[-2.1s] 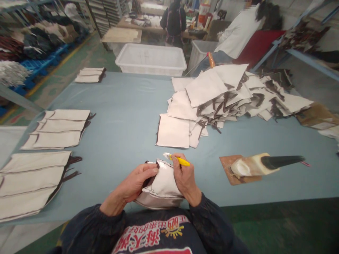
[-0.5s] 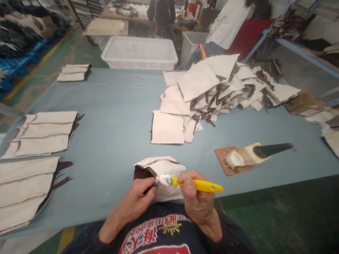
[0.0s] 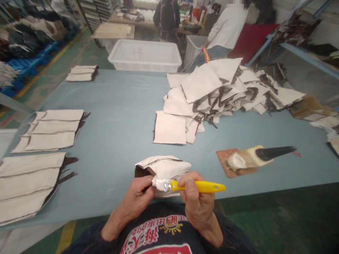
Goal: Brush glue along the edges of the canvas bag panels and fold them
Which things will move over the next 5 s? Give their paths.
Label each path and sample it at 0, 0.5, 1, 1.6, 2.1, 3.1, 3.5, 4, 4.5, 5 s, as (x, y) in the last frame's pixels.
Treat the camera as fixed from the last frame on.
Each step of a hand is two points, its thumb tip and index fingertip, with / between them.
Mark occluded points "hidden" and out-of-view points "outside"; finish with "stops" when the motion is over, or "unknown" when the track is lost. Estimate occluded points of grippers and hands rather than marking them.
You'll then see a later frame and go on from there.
yellow-handled glue brush: (188, 186) (197, 180) (201, 181) (205, 189) (188, 172) (178, 156) (186, 150) (199, 172) (186, 186) (191, 179)
cream canvas bag with brown lining: (162, 175) (162, 179) (168, 184) (174, 191) (171, 190) (167, 180) (171, 174) (169, 174) (171, 170) (170, 171)
left hand: (154, 184)/(154, 195) (155, 187)/(150, 201) (161, 183)/(158, 191) (165, 181)/(169, 183) (164, 178)/(169, 177) (162, 162)/(168, 166) (162, 177)/(162, 180) (161, 182)/(161, 191) (159, 181)/(157, 192) (159, 180)/(157, 192)
right hand: (191, 174)/(182, 182) (198, 176)/(188, 186) (206, 170)/(195, 182) (197, 184)/(189, 188) (186, 168)/(179, 172) (178, 154)/(172, 154) (185, 149)/(181, 149) (195, 167)/(187, 171) (183, 178)/(176, 186) unknown

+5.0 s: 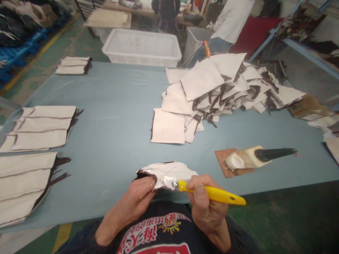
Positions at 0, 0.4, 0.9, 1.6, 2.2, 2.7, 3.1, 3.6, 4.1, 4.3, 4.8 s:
yellow-handled glue brush: (191, 192) (195, 186) (199, 175) (198, 177) (187, 186) (191, 167) (195, 175) (185, 173) (219, 176) (223, 174) (220, 172)
cream canvas bag with brown lining: (167, 176) (166, 176) (167, 178) (171, 187) (169, 192) (169, 185) (168, 180) (169, 183) (167, 177) (158, 167) (135, 166)
left hand: (155, 188)/(153, 200) (160, 184)/(159, 195) (169, 179)/(173, 175) (162, 188)/(171, 181) (162, 196)/(173, 183) (160, 190)/(169, 169) (157, 182)/(166, 166) (157, 182)/(165, 171) (149, 175)/(159, 165) (142, 163)/(153, 155) (109, 199)/(111, 188)

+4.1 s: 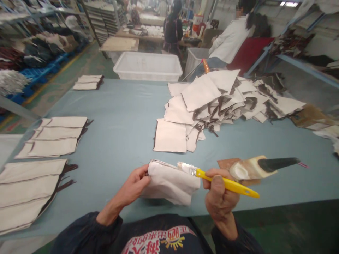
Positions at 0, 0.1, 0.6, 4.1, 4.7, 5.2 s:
yellow-handled glue brush: (216, 180) (220, 178) (218, 178) hidden hidden (239, 168)
cream canvas bag with brown lining: (169, 183) (161, 172) (68, 134) stops
cream canvas bag with brown lining: (171, 136) (171, 136) (171, 136) (171, 136) (171, 134) (154, 149)
left hand: (153, 179)/(162, 171) (146, 167)/(156, 160) (114, 205)/(115, 194) (126, 135)/(125, 136) (165, 126)/(164, 127) (142, 159)/(147, 155)
right hand: (214, 175)/(204, 176) (220, 174)/(209, 175) (220, 170)/(211, 174) unknown

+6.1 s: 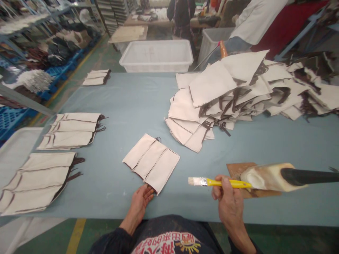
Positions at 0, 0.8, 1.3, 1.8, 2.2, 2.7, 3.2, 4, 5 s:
yellow-handled glue brush: (220, 183) (204, 185) (197, 195) (192, 215) (215, 229) (202, 211) (219, 205) (189, 181) (208, 194)
cream canvas bag with brown lining: (151, 163) (155, 163) (158, 170) (161, 175) (171, 173) (168, 171) (162, 173) (157, 176) (167, 174)
left hand: (148, 185)/(149, 186) (157, 173)/(154, 183) (153, 174)/(151, 181) (168, 180)/(168, 185) (176, 178)/(173, 182) (175, 176)/(173, 180) (168, 170)/(165, 179) (173, 183)/(173, 166) (163, 180)/(167, 171)
right hand: (225, 176)/(215, 181) (209, 178)/(199, 184) (194, 189)/(186, 192) (185, 210)/(180, 212) (202, 216)/(195, 215) (196, 209)/(189, 212) (212, 199)/(204, 203) (186, 176)/(180, 179) (190, 182)/(182, 185)

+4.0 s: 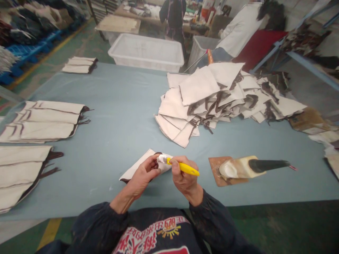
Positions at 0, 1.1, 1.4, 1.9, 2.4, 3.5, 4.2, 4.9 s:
yellow-handled glue brush: (178, 165) (195, 168) (188, 172) (192, 178) (165, 217) (165, 185) (167, 172) (171, 169)
cream canvas bag with brown lining: (147, 166) (158, 161) (152, 163) (149, 183) (147, 183) hidden (144, 178) (154, 186)
left hand: (163, 170)/(163, 156) (155, 164)/(159, 157) (155, 167)/(159, 157) (141, 195)/(153, 172) (145, 192)/(155, 189) unknown
right hand: (175, 161)/(170, 164) (180, 160)/(173, 164) (176, 164)/(169, 170) (188, 175)/(181, 174) (161, 211)/(155, 215) (162, 188)/(157, 184) (158, 169)/(155, 177) (158, 162)/(156, 171)

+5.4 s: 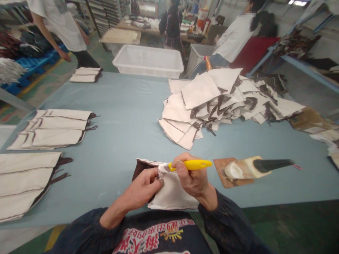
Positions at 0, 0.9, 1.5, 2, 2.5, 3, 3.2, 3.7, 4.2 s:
yellow-handled glue brush: (184, 167) (187, 192) (191, 181) (186, 178) (183, 153) (163, 163) (165, 167) (180, 166) (206, 178)
cream canvas bag with brown lining: (167, 185) (159, 162) (160, 160) (162, 161) (163, 167) (155, 177) (154, 176) (158, 175) (171, 185)
left hand: (169, 182)/(171, 185) (161, 178)/(161, 188) (161, 178)/(164, 186) (158, 180)/(161, 190) (161, 190)/(163, 198) (147, 178)/(150, 182) (143, 175)/(143, 175) (149, 166)/(152, 161) (171, 179)/(174, 178)
right hand: (178, 160)/(173, 168) (183, 182)/(177, 188) (185, 173)/(178, 180) (187, 170)/(183, 181) (180, 154)/(176, 150) (161, 164)/(157, 161) (163, 168)/(159, 165) (183, 161)/(176, 166) (213, 172)/(203, 175)

